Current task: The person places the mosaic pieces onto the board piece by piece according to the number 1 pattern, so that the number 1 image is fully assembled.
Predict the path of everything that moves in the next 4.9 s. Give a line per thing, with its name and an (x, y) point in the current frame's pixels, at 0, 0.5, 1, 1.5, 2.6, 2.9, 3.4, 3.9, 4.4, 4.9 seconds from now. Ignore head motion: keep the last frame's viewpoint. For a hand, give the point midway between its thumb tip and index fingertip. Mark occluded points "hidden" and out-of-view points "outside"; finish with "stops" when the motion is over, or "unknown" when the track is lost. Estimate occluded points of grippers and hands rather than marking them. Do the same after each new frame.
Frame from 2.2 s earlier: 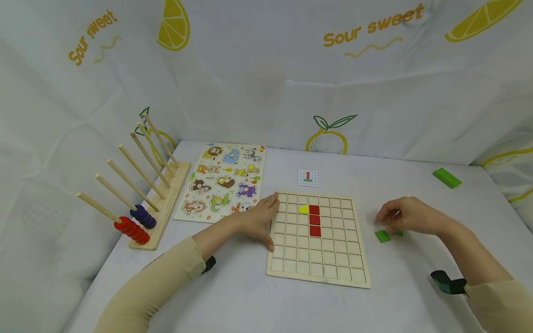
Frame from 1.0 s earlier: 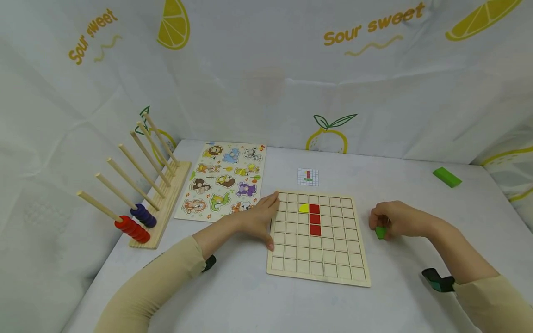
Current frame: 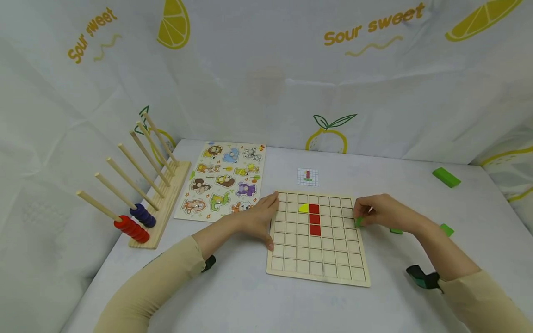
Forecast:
green square mosaic tile: (359, 222) (336, 222) (317, 227) (307, 232) (302, 240) stops
right hand: (366, 224) (342, 225) (324, 229) (313, 233) (309, 239) (309, 239) (309, 240) (309, 235) (330, 219) (361, 211)

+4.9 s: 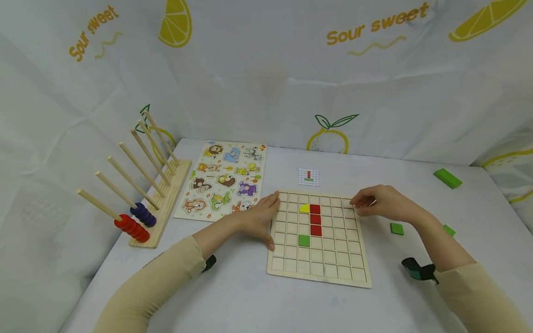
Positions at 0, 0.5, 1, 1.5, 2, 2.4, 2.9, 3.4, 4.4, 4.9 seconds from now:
green square mosaic tile: (396, 228) (396, 228) (396, 228) (396, 228) (395, 227) (392, 224) (379, 221) (361, 219) (337, 221) (328, 225)
right hand: (362, 211) (389, 213) (402, 226) (402, 230) (402, 231) (398, 223) (387, 220) (369, 219) (344, 221) (336, 224)

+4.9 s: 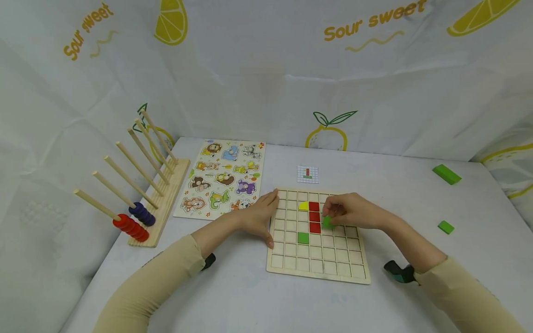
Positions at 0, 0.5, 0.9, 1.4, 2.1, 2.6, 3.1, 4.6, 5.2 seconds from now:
green square mosaic tile: (327, 223) (319, 230) (315, 236) stops
right hand: (335, 222) (326, 230) (322, 235) (323, 239) unknown

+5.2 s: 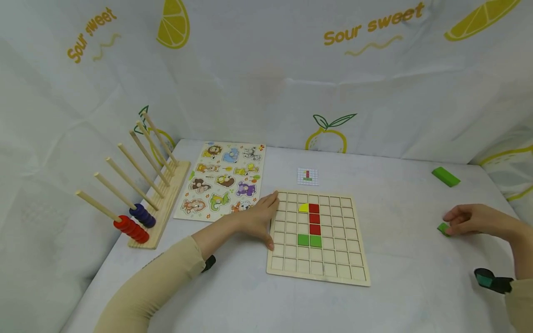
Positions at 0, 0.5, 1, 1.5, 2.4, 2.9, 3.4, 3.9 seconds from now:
green square mosaic tile: (444, 228) (442, 224) (422, 214) (387, 212) (345, 224) (329, 236) (328, 240) (328, 242)
right hand: (454, 226) (453, 227) (431, 213) (394, 211) (352, 225) (336, 235) (335, 240) (334, 242)

